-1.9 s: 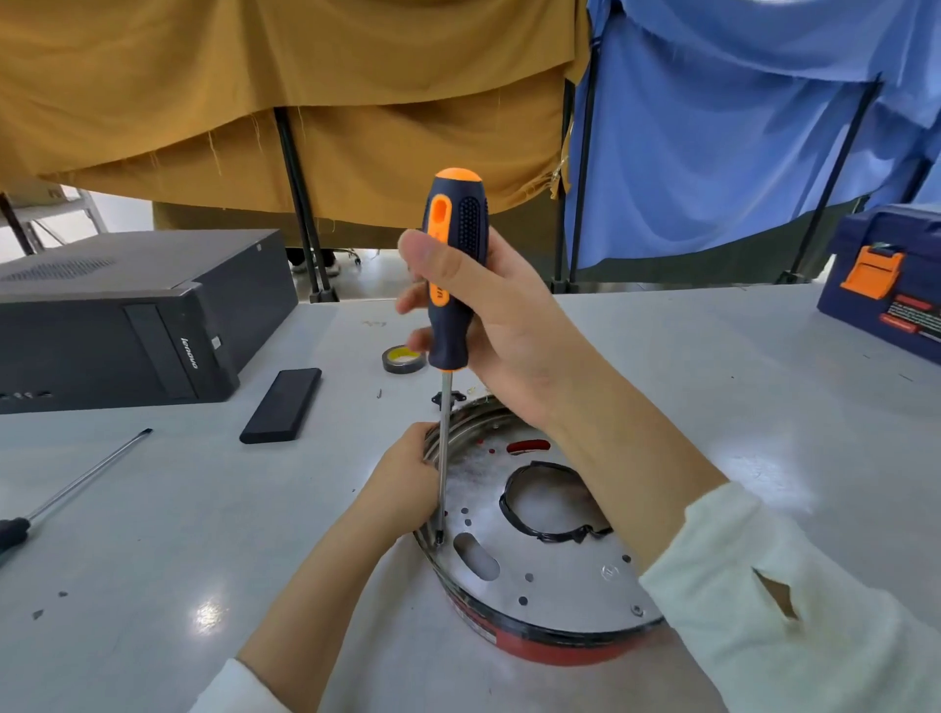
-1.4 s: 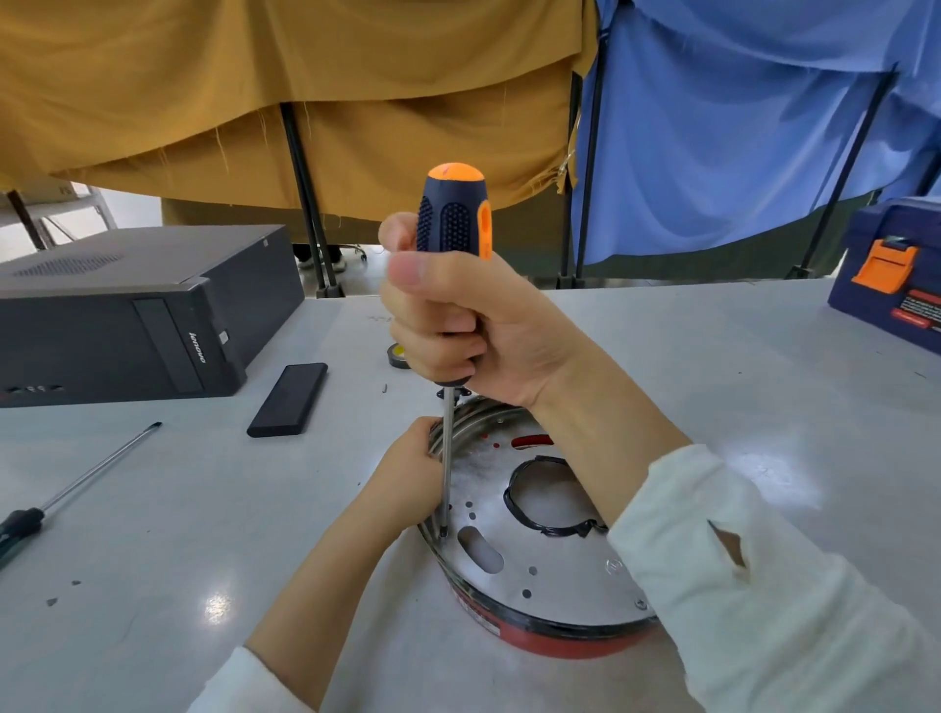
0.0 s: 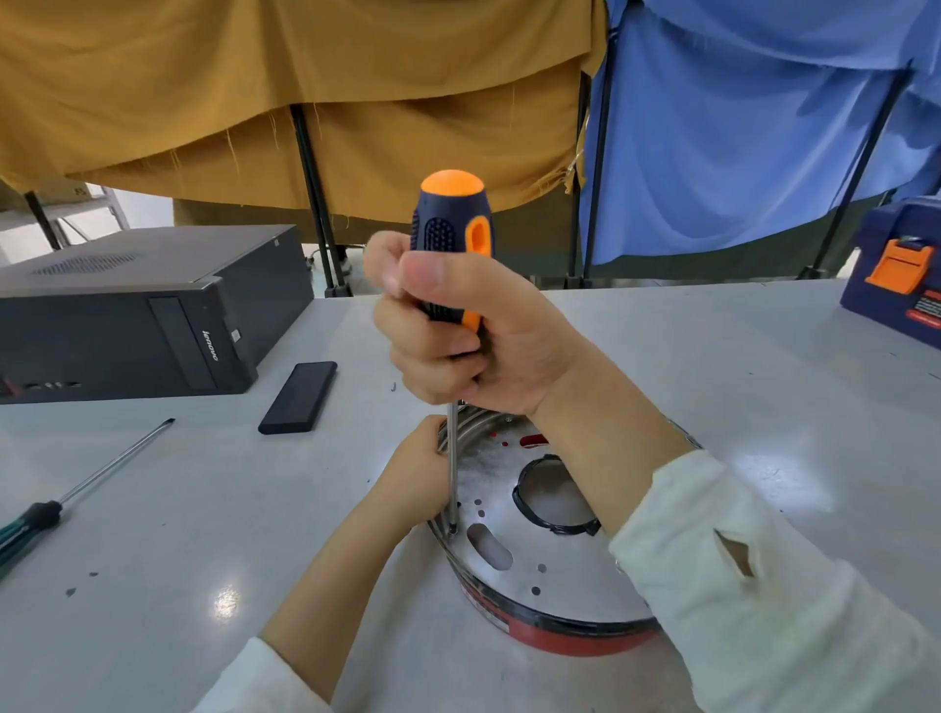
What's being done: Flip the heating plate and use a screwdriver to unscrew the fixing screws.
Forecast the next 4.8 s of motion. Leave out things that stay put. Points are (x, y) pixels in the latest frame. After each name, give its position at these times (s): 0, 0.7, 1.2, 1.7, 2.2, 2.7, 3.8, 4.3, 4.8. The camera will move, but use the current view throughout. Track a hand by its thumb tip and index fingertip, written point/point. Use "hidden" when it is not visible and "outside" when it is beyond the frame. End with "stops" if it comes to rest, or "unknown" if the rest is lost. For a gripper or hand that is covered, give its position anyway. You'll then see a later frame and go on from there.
navy and orange screwdriver: (453, 323) (458, 314) (467, 318) (460, 317) (468, 318) (473, 316) (465, 313) (458, 314) (455, 313)
left hand: (448, 445)/(465, 427) (446, 446)/(459, 432) (446, 451)/(460, 420) (440, 452)/(461, 423) (444, 453)/(461, 421) (446, 450)/(461, 420) (442, 455)/(461, 424) (450, 441)/(463, 418) (426, 454)/(454, 459)
right hand: (380, 268)/(424, 286) (379, 257)/(443, 257) (413, 254)/(448, 267) (388, 241)/(425, 262) (429, 230)/(435, 252) (452, 228)/(467, 238) (476, 225)/(436, 250) (450, 247)/(438, 260) (445, 256)/(439, 257)

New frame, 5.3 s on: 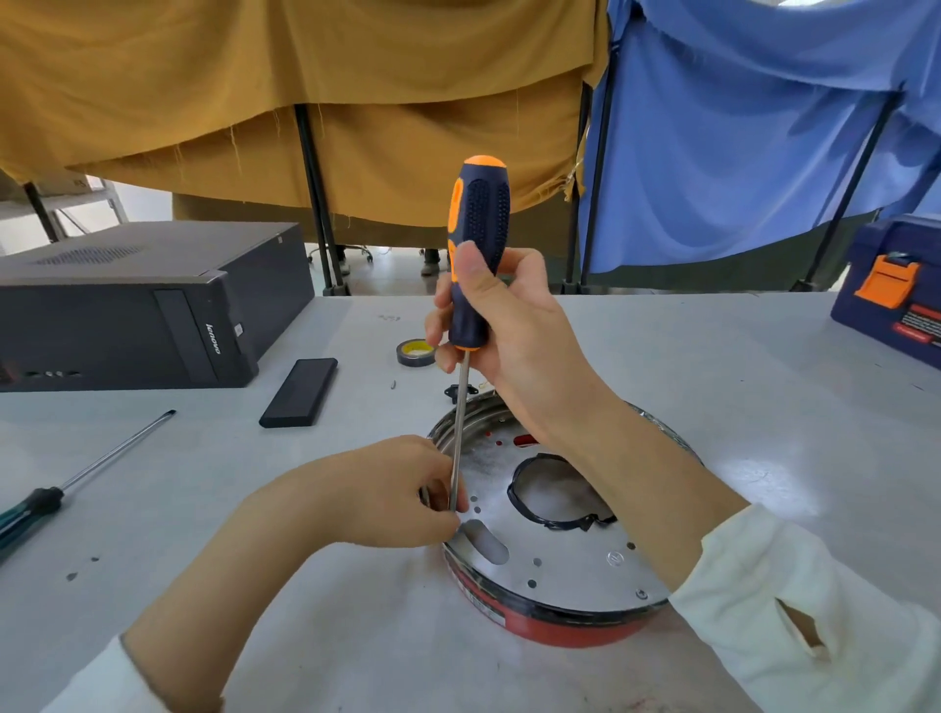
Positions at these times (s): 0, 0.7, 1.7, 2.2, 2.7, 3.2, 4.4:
navy and orange screwdriver: (470, 313) (494, 312) (503, 306) (621, 267) (604, 374) (581, 405) (585, 393)
left hand: (457, 512)/(467, 512) (465, 502)/(429, 485) (476, 514)/(435, 485) (450, 435)/(450, 429) (407, 402)/(417, 401) (431, 398)/(430, 400) (480, 411)/(486, 395)
right hand: (453, 254)/(463, 256) (512, 251)/(464, 261) (468, 283)/(470, 296) (598, 228)/(605, 263) (566, 353)/(595, 380) (549, 383)/(563, 407) (552, 374)/(564, 397)

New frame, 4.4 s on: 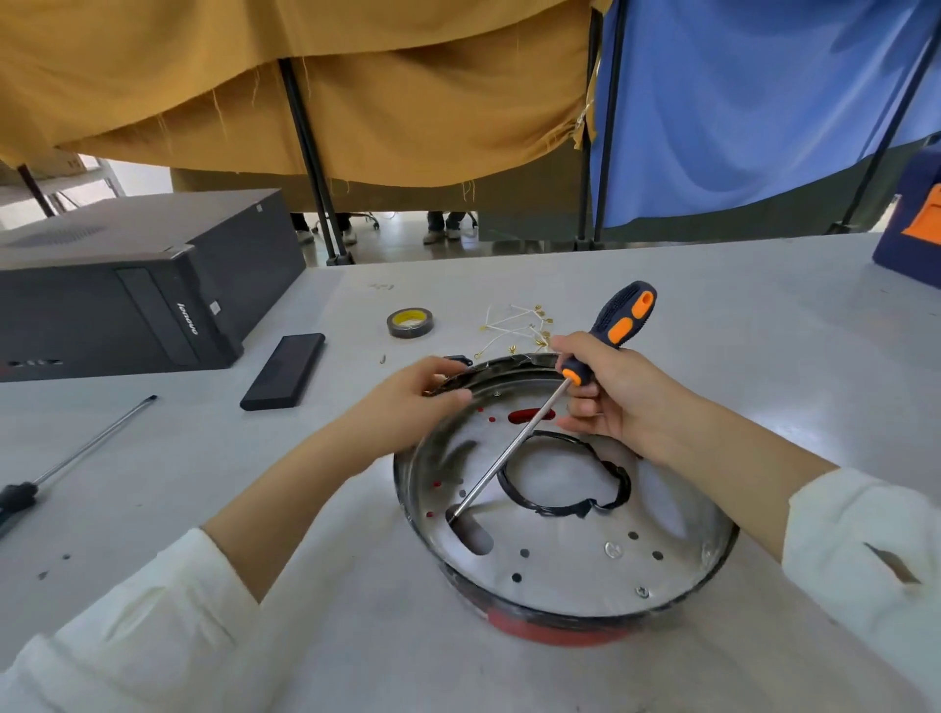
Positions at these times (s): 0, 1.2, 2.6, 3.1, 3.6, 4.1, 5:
navy and orange screwdriver: (582, 363) (642, 342) (609, 325) (572, 314) (571, 308) (578, 307) (517, 292)
round metal heating plate with red housing: (565, 488) (564, 510) (563, 528) stops
left hand: (466, 387)/(473, 369) (424, 476)/(435, 420) (407, 480)/(443, 406) (412, 485)/(458, 411) stops
right hand: (544, 342)/(558, 368) (618, 302)/(617, 340) (588, 286)/(587, 330) (544, 266)/(541, 317) (543, 263)/(557, 313) (554, 263)/(559, 316) (479, 255)/(517, 314)

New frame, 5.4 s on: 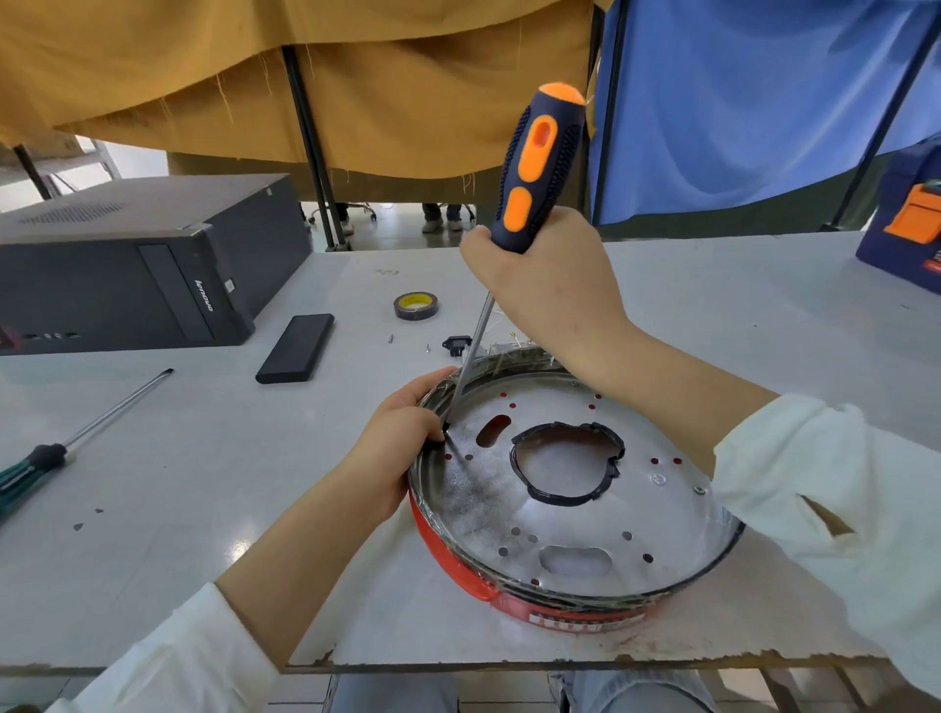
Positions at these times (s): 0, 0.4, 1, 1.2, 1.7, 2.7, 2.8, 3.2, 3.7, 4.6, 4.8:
navy and orange screwdriver: (509, 248) (448, 229) (445, 222) (437, 221) (465, 222) (458, 221) (461, 219) (468, 220) (479, 220) (487, 220) (483, 212)
small metal screw: (444, 432) (444, 432) (444, 432) (444, 432) (454, 419) stops
left hand: (427, 447)/(468, 380) (434, 428)/(479, 367) (437, 423)/(481, 365) (434, 423)/(478, 364) (442, 424)/(488, 362) (465, 368)/(498, 375) stops
right hand: (473, 234)/(523, 277) (410, 227)/(452, 245) (405, 233)/(447, 246) (389, 239)/(431, 251) (433, 235)/(478, 228) (405, 182)/(439, 205) (408, 188)/(456, 206) (413, 177)/(451, 202) (418, 190)/(476, 213) (438, 193)/(465, 216) (426, 202)/(432, 192)

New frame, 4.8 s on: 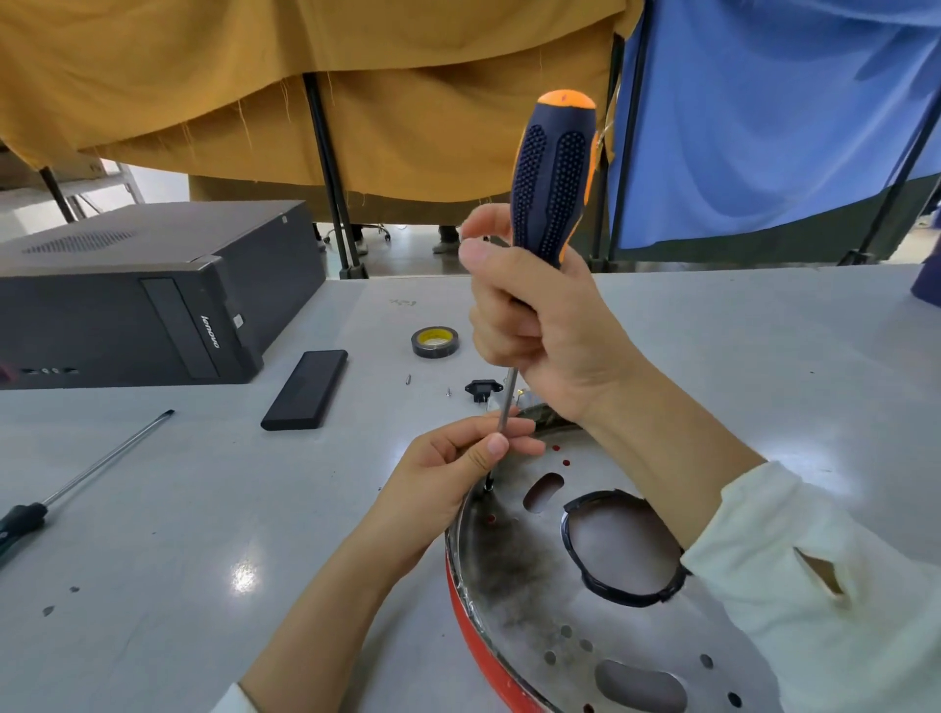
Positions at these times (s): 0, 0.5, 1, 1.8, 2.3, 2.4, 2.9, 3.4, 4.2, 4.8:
navy and orange screwdriver: (535, 265) (474, 276) (473, 273) (474, 276) (478, 275) (476, 274) (473, 274) (469, 276) (472, 273) (461, 276)
left hand: (508, 436)/(536, 441) (499, 434)/(522, 439) (496, 425)/(529, 434) (500, 428)/(522, 431) (492, 420)/(530, 426) (497, 420)/(532, 426) (494, 421)/(530, 429) (499, 426)/(526, 443) (496, 419)/(524, 443) (491, 418)/(520, 448)
right hand: (466, 251)/(474, 240) (464, 265)/(449, 254) (470, 273)/(460, 282) (491, 250)/(439, 293) (480, 264)/(455, 295) (486, 258)/(446, 299) (470, 272)/(447, 298) (474, 270)/(449, 282) (484, 262)/(447, 304) (473, 267)/(439, 320)

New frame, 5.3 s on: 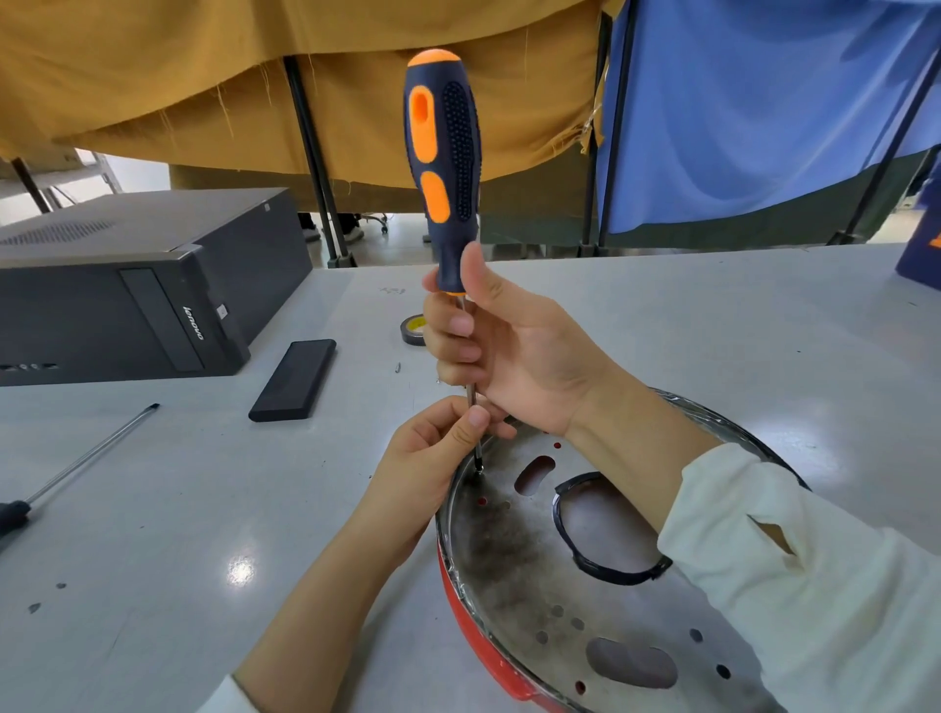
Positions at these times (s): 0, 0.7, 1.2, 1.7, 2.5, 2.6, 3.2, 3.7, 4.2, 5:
navy and orange screwdriver: (453, 251) (453, 254) (454, 252) (450, 250) (464, 245) (465, 245) (467, 246) (472, 244) (471, 241) (578, 267)
left hand: (484, 407)/(510, 422) (490, 413)/(507, 419) (499, 422)/(509, 416) (485, 486)/(515, 402) (491, 477)/(526, 408) (490, 477)/(526, 407) (491, 475)/(526, 408) (485, 472)/(516, 435) (486, 452)/(486, 457) (483, 458)/(470, 447)
right hand: (458, 253)/(432, 297) (463, 245)/(399, 293) (470, 236)/(409, 302) (466, 240)/(412, 300) (473, 226)/(455, 277) (473, 234)/(451, 273) (480, 231)/(445, 271) (489, 227)/(436, 269) (487, 222)/(436, 262) (540, 260)/(550, 287)

